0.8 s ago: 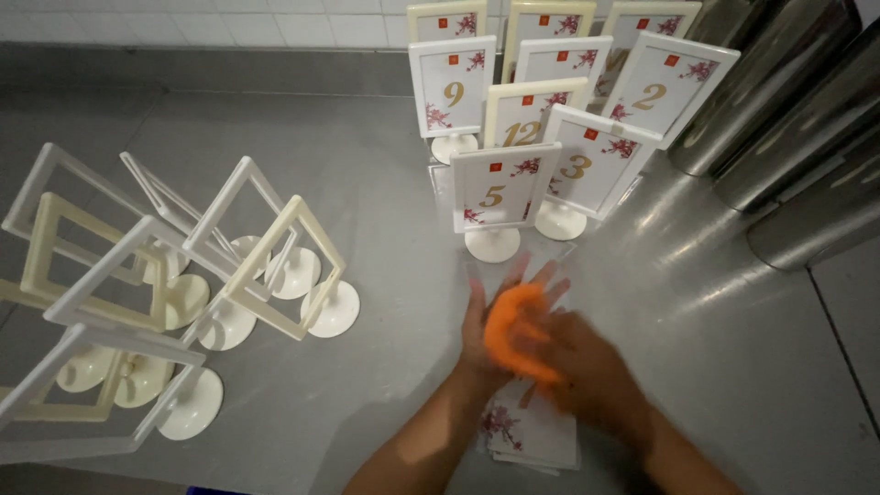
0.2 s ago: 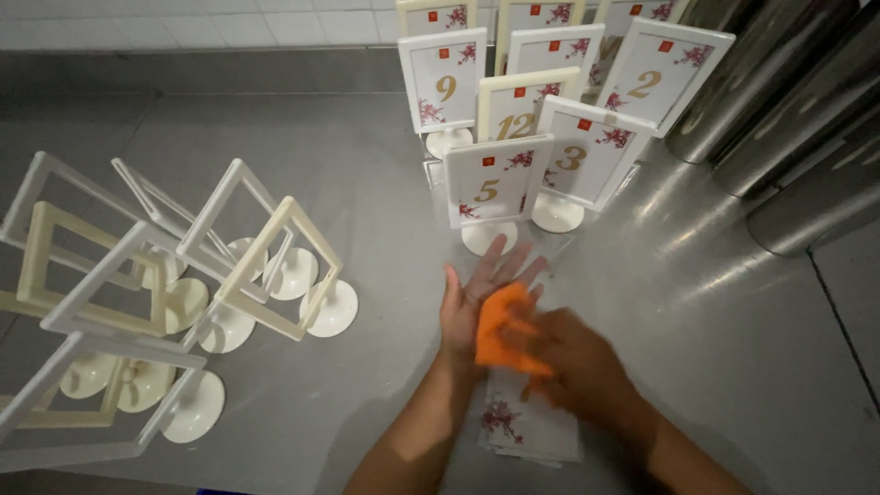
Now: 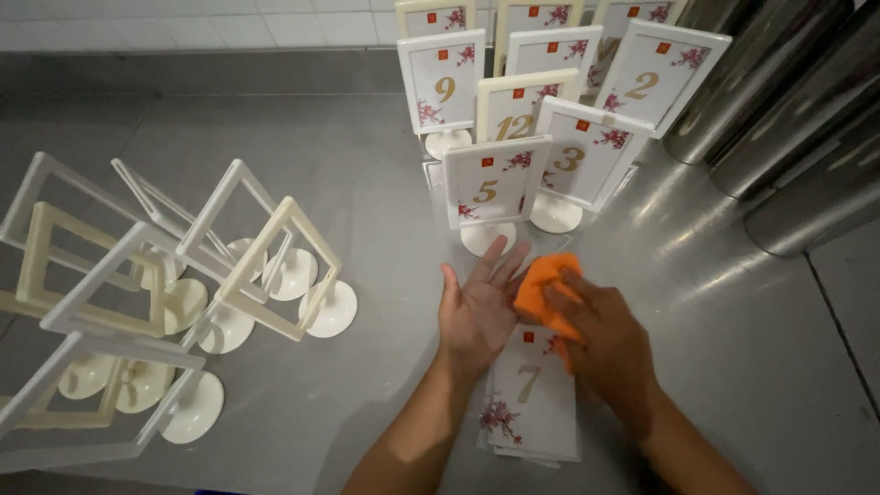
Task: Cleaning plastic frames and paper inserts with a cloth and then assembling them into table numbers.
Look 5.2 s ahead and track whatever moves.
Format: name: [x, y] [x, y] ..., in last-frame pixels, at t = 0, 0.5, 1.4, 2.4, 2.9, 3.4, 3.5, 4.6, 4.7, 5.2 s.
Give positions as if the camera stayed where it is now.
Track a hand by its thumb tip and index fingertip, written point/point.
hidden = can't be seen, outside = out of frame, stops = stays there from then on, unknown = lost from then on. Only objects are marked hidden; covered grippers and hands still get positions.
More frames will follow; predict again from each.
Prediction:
orange cloth: [547, 293] [545, 299] [573, 280] [609, 314] [614, 316] [629, 322] stops
clear plastic sheet: [503, 289] [505, 284] [548, 300] [556, 295] hidden hidden hidden hidden hidden hidden
white plastic frame stand: [492, 184] [492, 184] [492, 184] [492, 184] [492, 184] [495, 181] [497, 181] [542, 271] [542, 273] [509, 258]
number 5 paper card: [491, 186] [491, 186] [491, 186] [491, 186] [491, 186] [492, 183] [495, 182] [544, 252] [547, 250] [518, 226]
left hand: [443, 263]/[509, 236] [437, 262]/[503, 233] [488, 275]/[563, 272] [524, 305]/[556, 286] [550, 329]/[552, 295] [469, 231]/[436, 201] [468, 228]/[441, 200] [489, 275]/[486, 255] [494, 279]/[490, 256] [472, 265]/[468, 248]
right hand: [554, 343]/[538, 298] [562, 351]/[543, 308] [581, 323]/[573, 282] [601, 291]/[603, 245] [627, 295]/[648, 261] [544, 241]/[555, 199] [531, 229]/[543, 184] [561, 292]/[554, 276] [563, 288]/[554, 271] [625, 311]/[657, 273]

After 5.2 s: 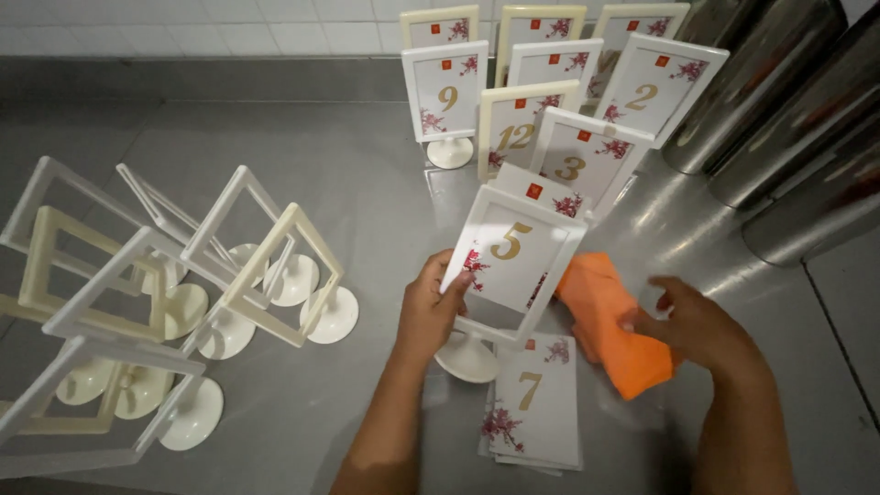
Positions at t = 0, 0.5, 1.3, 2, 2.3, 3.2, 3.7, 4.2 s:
white plastic frame stand: [509, 267] [500, 268] [515, 312] [520, 320] [523, 319] stops
number 5 paper card: [517, 235] [509, 237] [532, 283] [542, 293] [545, 292] [557, 286] [564, 281] [558, 277]
left hand: [471, 273]/[467, 257] [465, 273]/[462, 256] [481, 300]/[482, 286] [488, 307]/[488, 292] stops
right hand: [623, 319]/[653, 281] [672, 270]/[682, 250] [731, 257]/[762, 251] [705, 257]/[741, 243] [678, 261]/[705, 244] [651, 270]/[673, 245] [645, 274]/[663, 248] [626, 278]/[634, 258]

